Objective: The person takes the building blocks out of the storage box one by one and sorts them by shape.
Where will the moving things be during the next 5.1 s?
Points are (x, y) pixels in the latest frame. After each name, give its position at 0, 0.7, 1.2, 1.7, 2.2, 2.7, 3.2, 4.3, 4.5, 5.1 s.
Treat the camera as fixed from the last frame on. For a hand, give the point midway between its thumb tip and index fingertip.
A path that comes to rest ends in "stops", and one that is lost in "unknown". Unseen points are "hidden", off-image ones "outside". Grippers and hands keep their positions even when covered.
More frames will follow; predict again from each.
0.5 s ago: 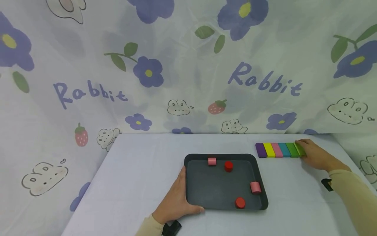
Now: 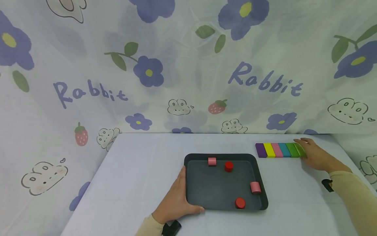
right hand: (295, 149) (284, 144) (271, 144) (252, 145) (232, 148) (217, 155) (209, 160) (205, 165) stops

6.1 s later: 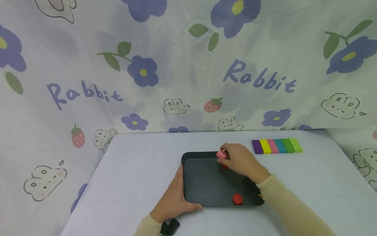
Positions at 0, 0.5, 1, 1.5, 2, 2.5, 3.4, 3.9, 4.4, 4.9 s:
pink cylinder block: (221, 155) (233, 154) (246, 153) (254, 151) (259, 151) (261, 154) (261, 157) stops
right hand: (214, 158) (225, 156) (237, 153) (248, 151) (254, 152) (255, 155) stops

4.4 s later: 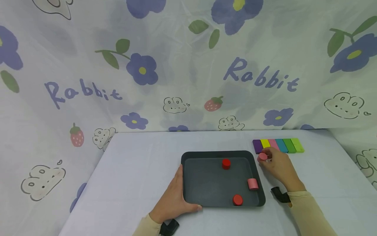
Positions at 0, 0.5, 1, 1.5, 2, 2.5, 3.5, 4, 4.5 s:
right hand: (256, 158) (256, 156) (254, 155) (250, 154) (242, 152) (231, 152) (220, 162) (220, 165) (220, 166)

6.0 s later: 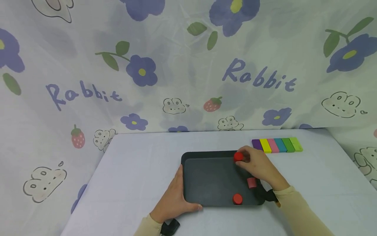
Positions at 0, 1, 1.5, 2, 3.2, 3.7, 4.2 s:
red cylinder block: (239, 157) (256, 153) (262, 152) (267, 151) (272, 154) stops
right hand: (232, 160) (249, 155) (255, 154) (261, 152) (266, 156) stops

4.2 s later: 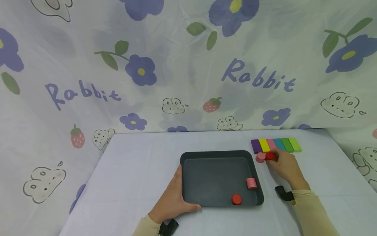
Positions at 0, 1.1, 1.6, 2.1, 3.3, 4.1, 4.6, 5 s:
pink cylinder block: (251, 184) (251, 184) (251, 184) (251, 184) (250, 183) (246, 184) (244, 179) (246, 174)
right hand: (265, 159) (265, 154) (254, 154) (245, 163) (240, 184) (240, 188) (238, 183) (240, 178)

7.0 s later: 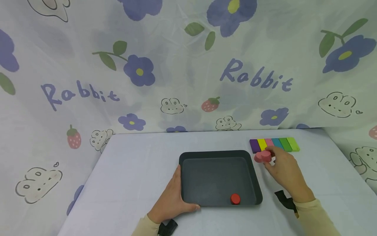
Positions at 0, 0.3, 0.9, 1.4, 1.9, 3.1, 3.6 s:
pink cylinder block: (266, 156) (269, 155) (275, 153) (277, 154) (279, 154) (277, 155) (276, 155)
right hand: (260, 158) (264, 157) (268, 155) (270, 157) stops

